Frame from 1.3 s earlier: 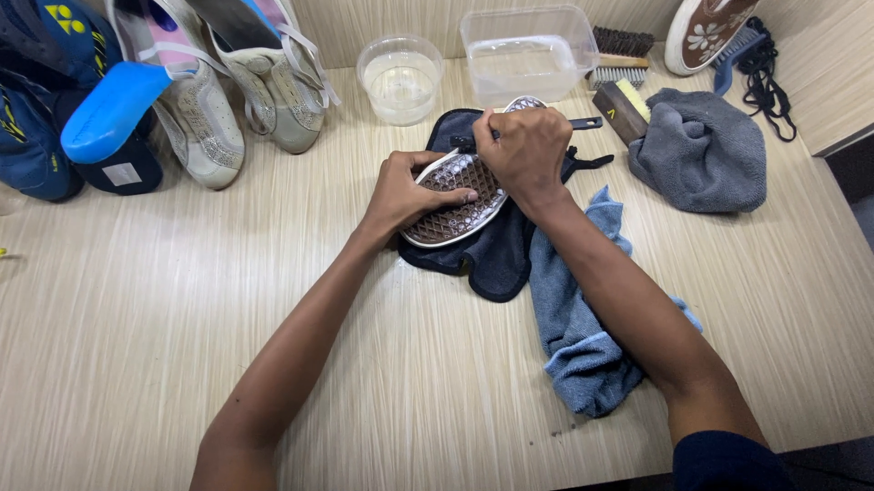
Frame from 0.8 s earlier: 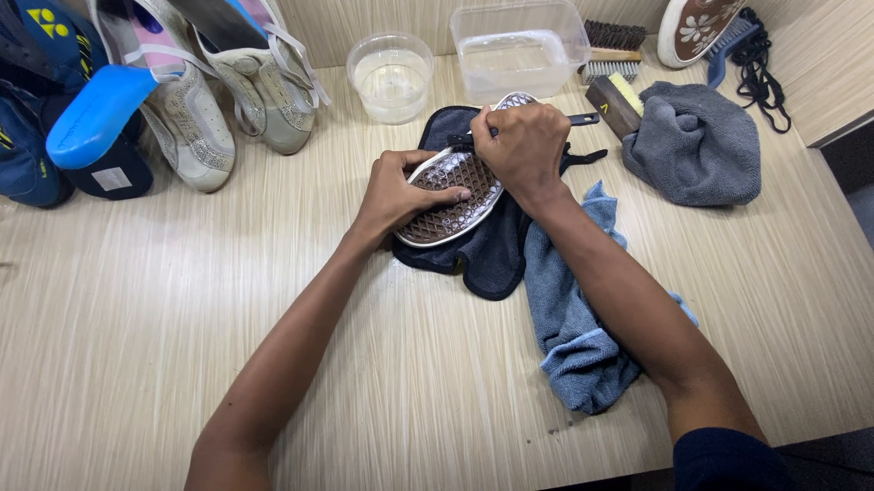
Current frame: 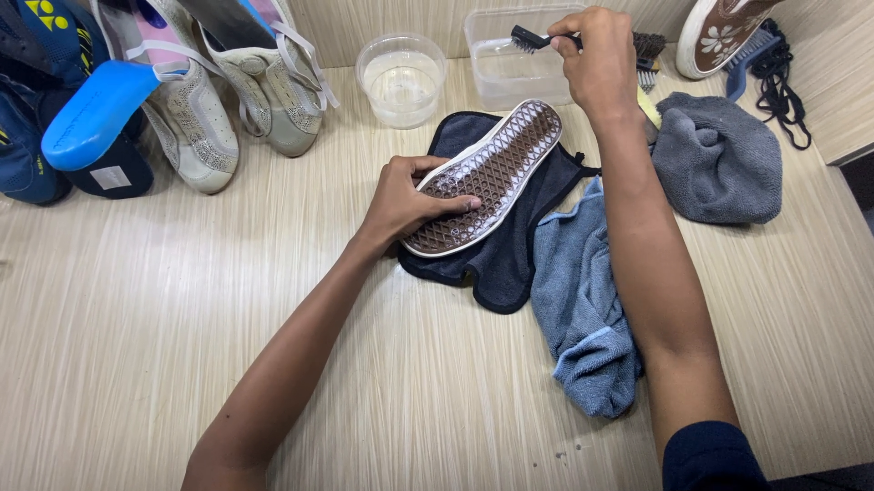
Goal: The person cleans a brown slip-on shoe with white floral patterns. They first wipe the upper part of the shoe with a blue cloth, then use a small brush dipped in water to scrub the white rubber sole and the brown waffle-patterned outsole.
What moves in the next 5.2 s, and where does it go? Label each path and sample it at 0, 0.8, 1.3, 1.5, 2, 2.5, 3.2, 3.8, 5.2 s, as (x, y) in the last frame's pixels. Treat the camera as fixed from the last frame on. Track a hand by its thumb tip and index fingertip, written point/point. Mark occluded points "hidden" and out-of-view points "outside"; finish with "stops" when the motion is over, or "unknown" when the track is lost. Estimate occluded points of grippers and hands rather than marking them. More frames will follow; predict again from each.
small black cleaning brush: (584, 41) (578, 45) (523, 133) (508, 148) (508, 157) (498, 167) (511, 157) (498, 154) (524, 144)
right hand: (553, 42)/(551, 31) (539, 27)/(552, 44) (475, 111)/(497, 137) (469, 122)/(486, 160) (476, 125)/(484, 169) (470, 134)/(477, 173) (475, 132)/(478, 165) (459, 137)/(474, 170) (481, 126)/(493, 162)

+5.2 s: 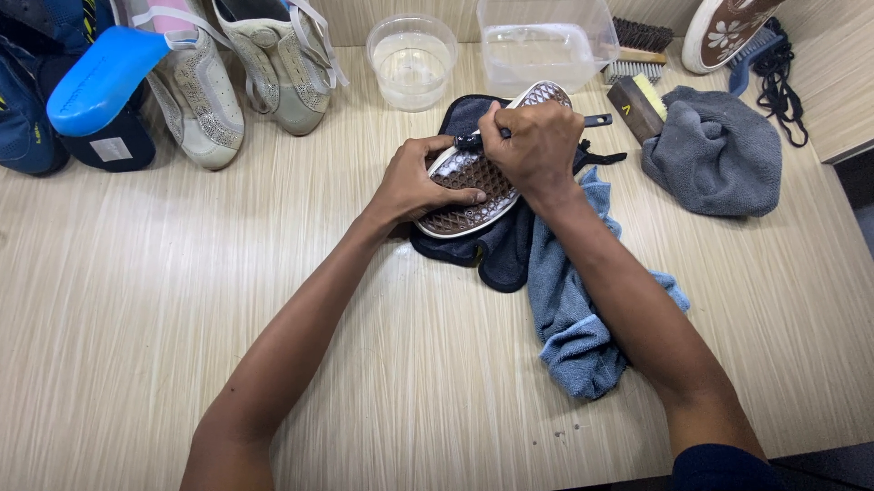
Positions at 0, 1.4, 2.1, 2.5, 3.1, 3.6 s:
small black cleaning brush: (533, 131) (506, 154) (529, 141) (511, 146) (563, 121) (595, 109)
right hand: (491, 111)/(501, 148) (474, 125)/(481, 156) (487, 117)/(491, 149) (477, 120)/(483, 159) (518, 97)/(524, 135) (557, 77)/(559, 115)

